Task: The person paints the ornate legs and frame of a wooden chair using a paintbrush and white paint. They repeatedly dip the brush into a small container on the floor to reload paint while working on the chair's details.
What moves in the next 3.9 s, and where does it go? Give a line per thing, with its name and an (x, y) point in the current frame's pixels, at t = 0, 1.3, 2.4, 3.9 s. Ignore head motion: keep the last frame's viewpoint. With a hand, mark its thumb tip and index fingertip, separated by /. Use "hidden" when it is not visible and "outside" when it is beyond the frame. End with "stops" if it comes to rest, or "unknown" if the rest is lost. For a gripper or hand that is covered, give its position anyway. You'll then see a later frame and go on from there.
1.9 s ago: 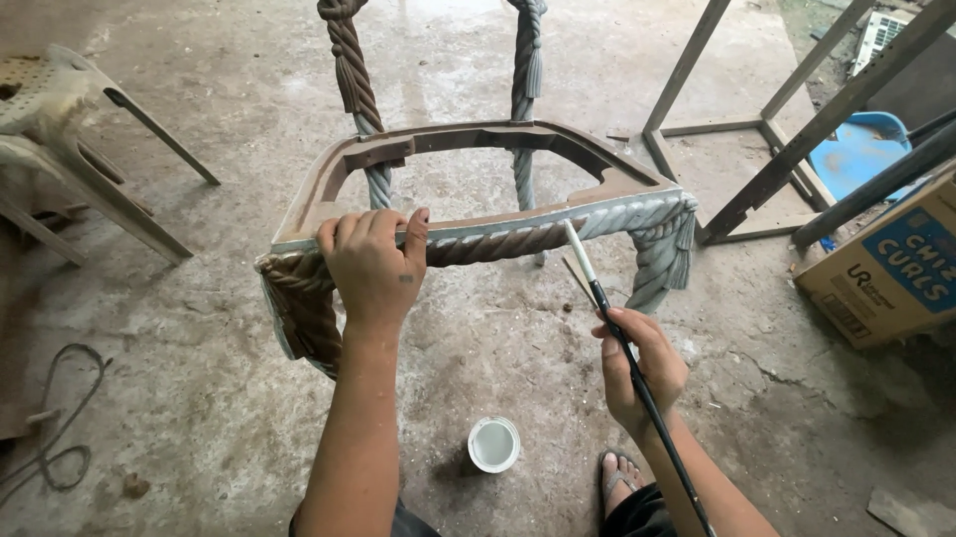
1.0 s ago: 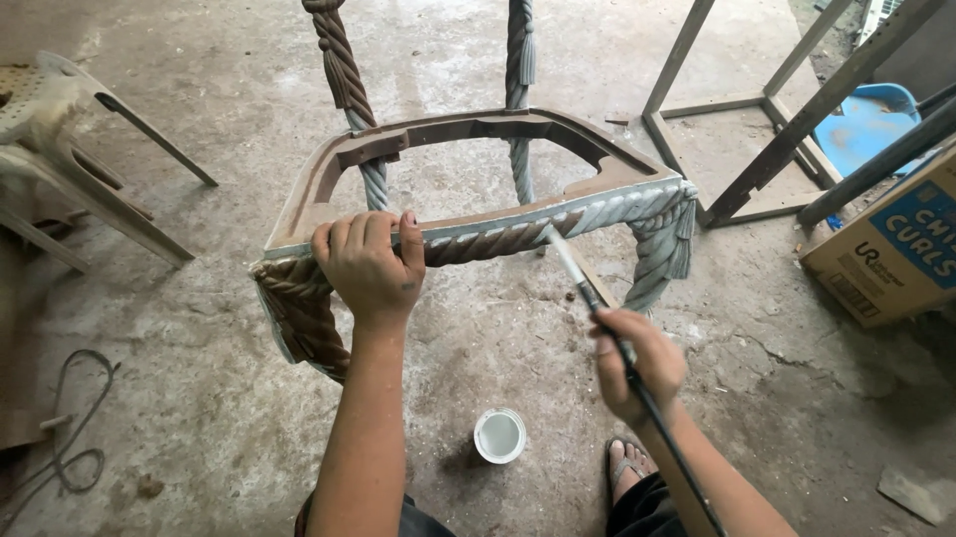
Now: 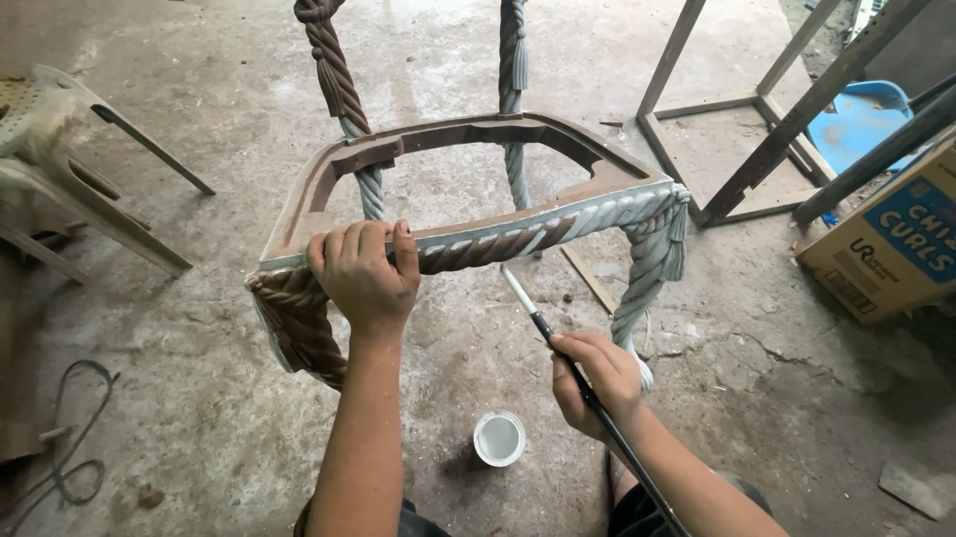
long black-handled paintbrush: (597, 407) (694, 389) (732, 405) (734, 356)
carved wooden chair frame: (469, 243) (481, 264) (484, 282) (482, 300)
left hand: (404, 226)/(393, 238) (407, 252)/(398, 260) (413, 273)/(405, 279) (423, 288)/(414, 295)
right hand: (557, 357)/(554, 342) (622, 332)/(628, 315) (623, 322)/(622, 315) (637, 310)/(639, 309)

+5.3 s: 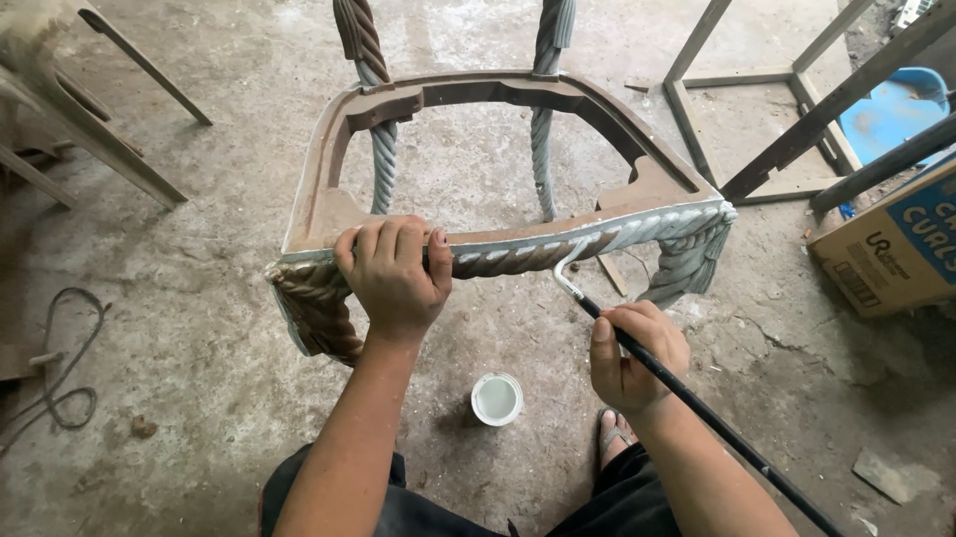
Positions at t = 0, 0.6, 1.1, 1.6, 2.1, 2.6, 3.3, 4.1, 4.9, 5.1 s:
long black-handled paintbrush: (695, 403) (661, 410) (713, 397) (698, 408) (761, 394) (793, 309) (818, 338) (815, 298) (808, 280) (813, 285)
left hand: (441, 234)/(429, 238) (443, 233)/(429, 236) (440, 231)/(427, 234) (439, 231)/(427, 235) (438, 230)/(426, 233) (439, 235)/(427, 240) (438, 243)/(429, 247) (441, 244)/(429, 248) (441, 254)/(431, 257) (443, 255)/(433, 256)
right hand: (602, 321)/(604, 318) (577, 330)/(580, 325) (627, 317)/(629, 312) (616, 338)/(616, 331) (648, 312)/(646, 303) (702, 264)/(694, 263) (692, 272)/(687, 270) (711, 256)/(698, 260) (734, 252)/(713, 262) (719, 252)/(704, 263)

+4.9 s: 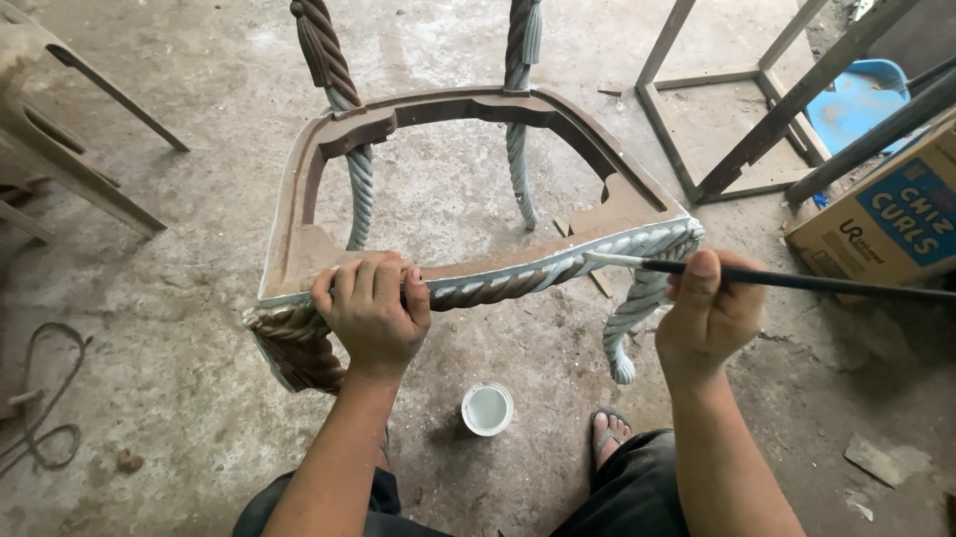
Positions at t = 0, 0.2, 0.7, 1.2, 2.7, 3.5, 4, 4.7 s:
long black-handled paintbrush: (771, 277) (776, 282) (767, 296) (762, 308) (593, 399) (665, 369) (601, 401) (677, 364)
carved wooden chair frame: (478, 282) (477, 284) (478, 283) (477, 284) (468, 226) stops
left hand: (415, 272)/(406, 276) (417, 273)/(408, 275) (413, 272)/(405, 275) (416, 269)/(407, 273) (401, 211)/(394, 219) unknown
right hand: (699, 254)/(681, 264) (685, 255)/(673, 266) (686, 264)/(670, 276) (665, 272)/(648, 284) (548, 323)/(542, 313) (612, 298)/(609, 286) (549, 326)/(543, 323) (632, 296)/(629, 284)

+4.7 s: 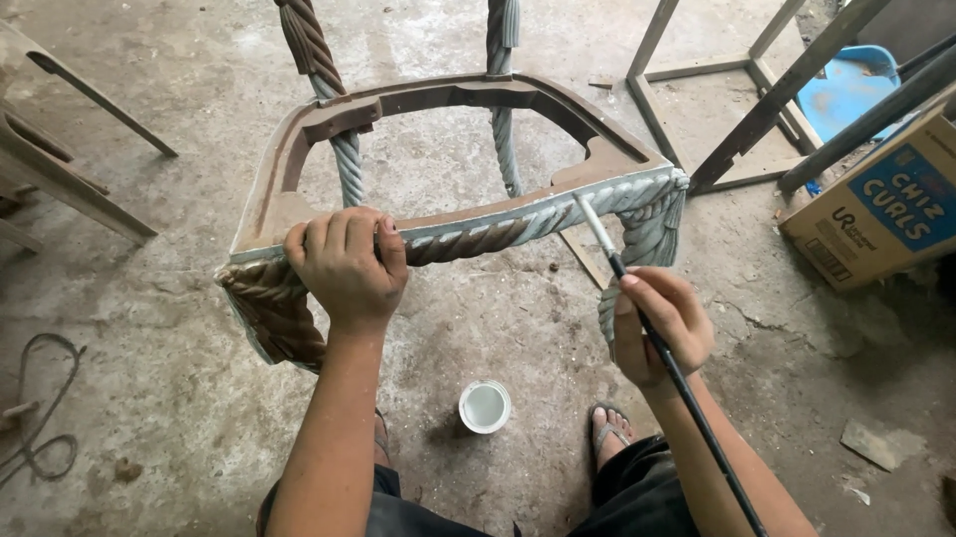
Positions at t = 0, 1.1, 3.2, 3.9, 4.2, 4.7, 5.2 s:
long black-handled paintbrush: (668, 362) (653, 382) (540, 381) (706, 328) (727, 307) (711, 304) (717, 311)
carved wooden chair frame: (457, 233) (456, 235) (456, 233) (452, 216) (450, 211) (455, 216) (455, 219)
left hand: (387, 221)/(382, 227) (389, 221)/(382, 226) (404, 217)/(392, 228) (383, 201)/(377, 208) stops
right hand: (621, 295)/(618, 283) (590, 306)/(582, 297) (528, 382)/(523, 385) (679, 319)/(654, 308) (703, 297)/(691, 273) (683, 289)/(667, 267) (687, 287)/(671, 267)

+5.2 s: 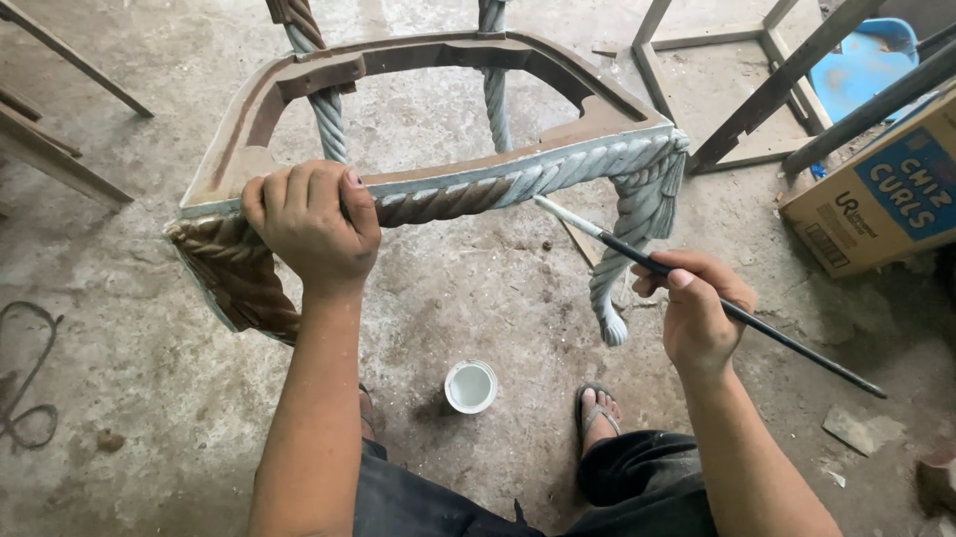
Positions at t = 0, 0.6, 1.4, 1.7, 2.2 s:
long black-handled paintbrush: (710, 297) (716, 295) (717, 294) (713, 292) (690, 315)
right hand: (680, 271)/(664, 248) (683, 263)/(664, 242) (686, 257)/(667, 245) (685, 256)/(666, 246) (664, 275)/(649, 265)

